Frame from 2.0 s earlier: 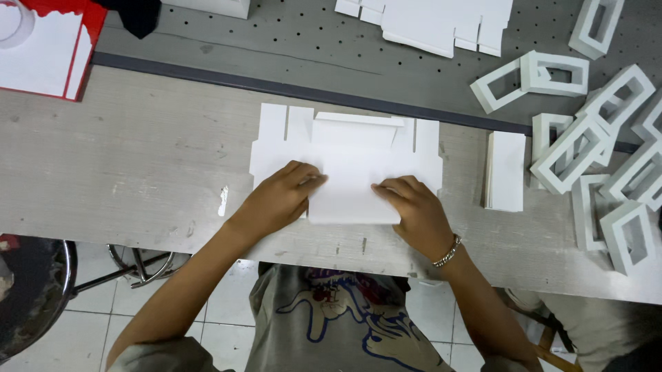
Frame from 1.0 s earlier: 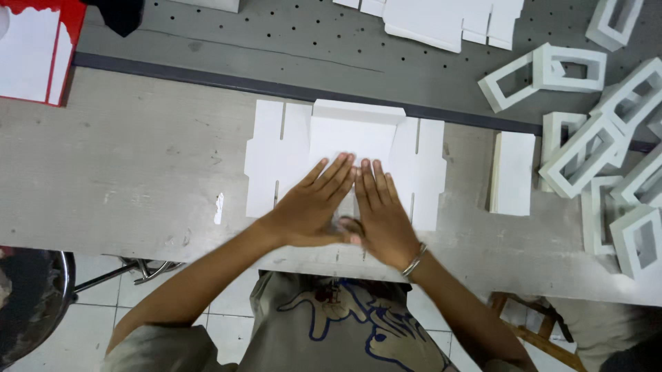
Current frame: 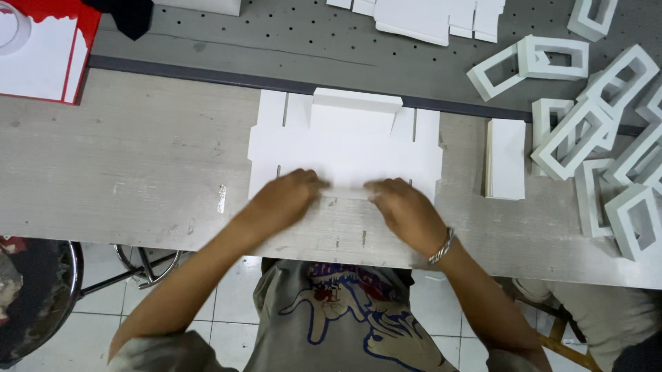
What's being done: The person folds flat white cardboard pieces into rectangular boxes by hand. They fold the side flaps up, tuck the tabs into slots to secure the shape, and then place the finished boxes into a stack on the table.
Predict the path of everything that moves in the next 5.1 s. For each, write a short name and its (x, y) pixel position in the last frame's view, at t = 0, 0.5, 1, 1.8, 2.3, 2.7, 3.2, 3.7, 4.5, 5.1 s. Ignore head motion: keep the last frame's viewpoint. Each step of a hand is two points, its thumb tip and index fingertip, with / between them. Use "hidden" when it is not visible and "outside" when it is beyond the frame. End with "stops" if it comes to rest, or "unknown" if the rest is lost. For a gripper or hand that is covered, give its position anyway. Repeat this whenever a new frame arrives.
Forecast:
white cardboard box blank: (346, 153) (345, 149) (343, 149) (343, 151) (341, 148) (344, 149) (344, 165) (346, 153) (353, 135) (356, 126)
left hand: (312, 203)/(322, 194) (333, 229)/(341, 184) (336, 251)/(336, 181) (326, 184)/(332, 175) (336, 159)/(346, 139) (357, 214)/(349, 131) (336, 190)/(344, 181) (308, 146)/(324, 140) (312, 192)/(325, 183) (333, 162)/(343, 158)
right hand: (379, 203)/(365, 193) (380, 212)/(367, 191) (330, 229)/(333, 182) (367, 195)/(364, 174) (364, 159)/(365, 136) (335, 206)/(346, 133) (388, 160)/(408, 119) (371, 234)/(386, 174) (392, 208)/(369, 169) (373, 165)/(362, 155)

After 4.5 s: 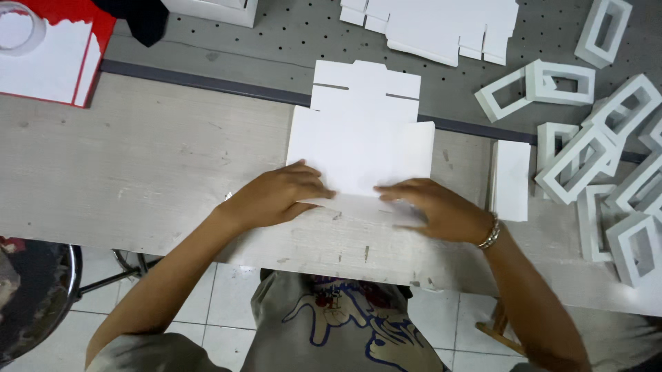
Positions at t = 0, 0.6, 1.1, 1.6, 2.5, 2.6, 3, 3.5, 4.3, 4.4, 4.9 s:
white cardboard box blank: (360, 153) (363, 142) (360, 141) (359, 146) (357, 133) (354, 130) (358, 135) (356, 138) (358, 142) (359, 153) (375, 195)
left hand: (318, 207)/(330, 198) (338, 177)/(349, 174) (353, 192)/(352, 140) (325, 224)/(332, 214) (349, 256)/(357, 200) (345, 227)/(352, 197) (345, 201)/(346, 181) (342, 165)/(355, 142) (358, 189)/(364, 142) (356, 198)/(360, 168) (318, 223)/(325, 223)
right hand: (397, 226)/(375, 187) (378, 181)/(367, 171) (366, 193)/(366, 150) (378, 231)/(364, 219) (349, 230)/(358, 194) (350, 225)/(358, 189) (363, 203)/(361, 181) (369, 170)/(374, 140) (362, 189)/(369, 138) (392, 200)/(380, 167) (439, 146)/(432, 140)

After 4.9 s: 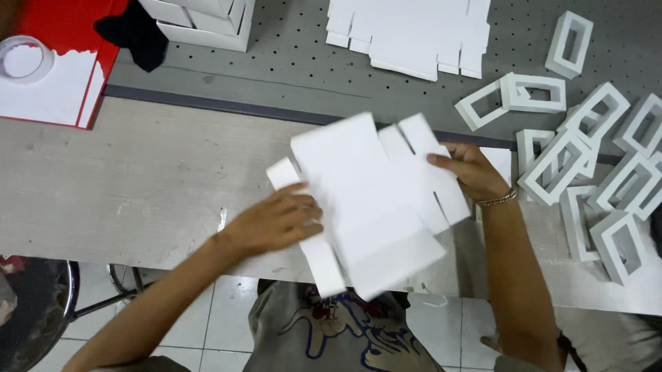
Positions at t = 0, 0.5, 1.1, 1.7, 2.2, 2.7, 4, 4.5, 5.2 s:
white cardboard box blank: (367, 203) (338, 160) (339, 179) (348, 177) (349, 175) (351, 160) (362, 143) (356, 150) (351, 141)
left hand: (313, 230)/(320, 229) (336, 256)/(361, 191) (315, 254)/(344, 235) (306, 205)/(310, 174) (345, 264)/(346, 204) (328, 185)/(333, 175) (345, 204)/(349, 186) (349, 171)/(354, 160) (347, 163)/(344, 117)
right hand: (426, 156)/(420, 150) (363, 224)/(368, 203) (360, 284)/(347, 233) (369, 212)/(401, 181) (349, 237)/(355, 197) (377, 193)/(380, 181) (357, 222)/(358, 188) (366, 178)/(367, 160) (325, 194)/(326, 141)

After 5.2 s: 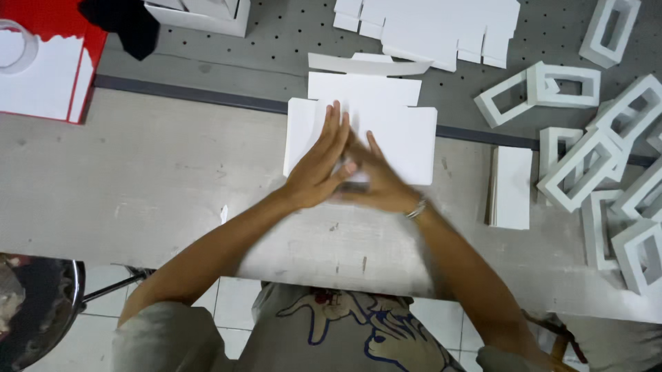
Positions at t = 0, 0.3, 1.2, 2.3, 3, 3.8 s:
white cardboard box blank: (360, 144) (366, 140) (358, 175) (361, 206) (321, 172) (320, 168)
left hand: (355, 169)/(352, 118) (338, 180)/(339, 179) (296, 203)/(293, 196) (298, 212)/(299, 204) (355, 191)/(367, 187) (345, 182)/(361, 169)
right hand: (331, 200)/(333, 143) (369, 213)/(363, 202) (321, 203)/(320, 194) (317, 143)/(304, 142) (380, 225)/(376, 202) (379, 182)/(390, 192)

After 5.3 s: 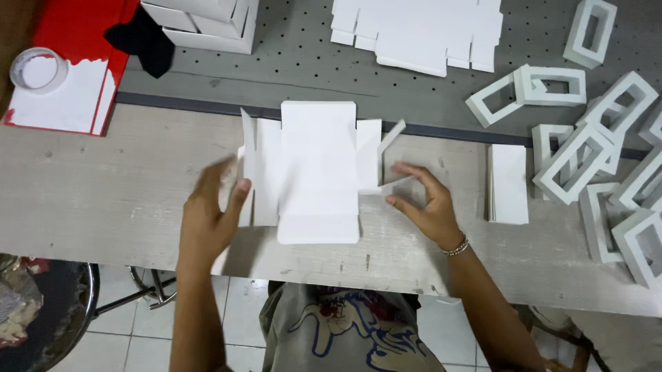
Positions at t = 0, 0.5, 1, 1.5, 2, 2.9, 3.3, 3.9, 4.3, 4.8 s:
white cardboard box blank: (319, 172) (328, 176) (344, 183) (353, 183) (356, 181) (357, 181) (355, 173) (353, 171) stops
left hand: (251, 182)/(236, 161) (261, 202)/(284, 180) (277, 234)/(303, 205) (305, 225)/(308, 202) (295, 221)/(312, 199) (294, 203)/(307, 200) (297, 202)/(306, 198) (298, 187)/(296, 157) (305, 200)/(309, 189) (290, 160)/(268, 127)
right hand: (384, 201)/(397, 162) (396, 205)/(424, 173) (395, 214)/(388, 206) (406, 202)/(407, 198) (412, 204)/(403, 199) (439, 212)/(407, 189) (326, 212)/(314, 195) (314, 184)/(322, 174) (316, 195)/(308, 185) (311, 199)/(319, 152)

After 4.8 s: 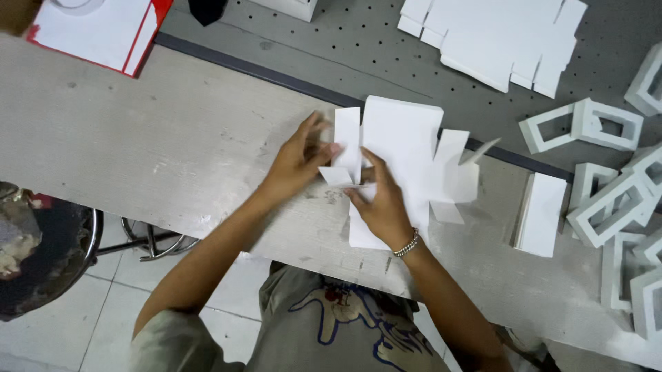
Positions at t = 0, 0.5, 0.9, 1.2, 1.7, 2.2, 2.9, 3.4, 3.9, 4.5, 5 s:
white cardboard box blank: (396, 173) (342, 129) (374, 162) (388, 170) (387, 167) (385, 167) (382, 171) (382, 173) (383, 174) (403, 176) (407, 175)
left hand: (340, 150)/(320, 111) (344, 179)/(331, 171) (410, 270)/(414, 261) (408, 203)/(429, 200) (404, 196)/(415, 192) (409, 221)/(424, 198) (291, 167)/(302, 143) (319, 199)/(332, 186) (352, 174)/(370, 180) (380, 184)/(389, 188) (388, 180)/(397, 187)
right hand: (347, 193)/(366, 147) (387, 231)/(376, 215) (412, 210)/(407, 206) (431, 226)/(427, 212) (435, 204)/(436, 204) (431, 204)/(433, 191) (435, 225)/(465, 200) (420, 218)/(420, 204) (403, 198)/(399, 187) (415, 198)/(414, 197) (418, 196)/(416, 197)

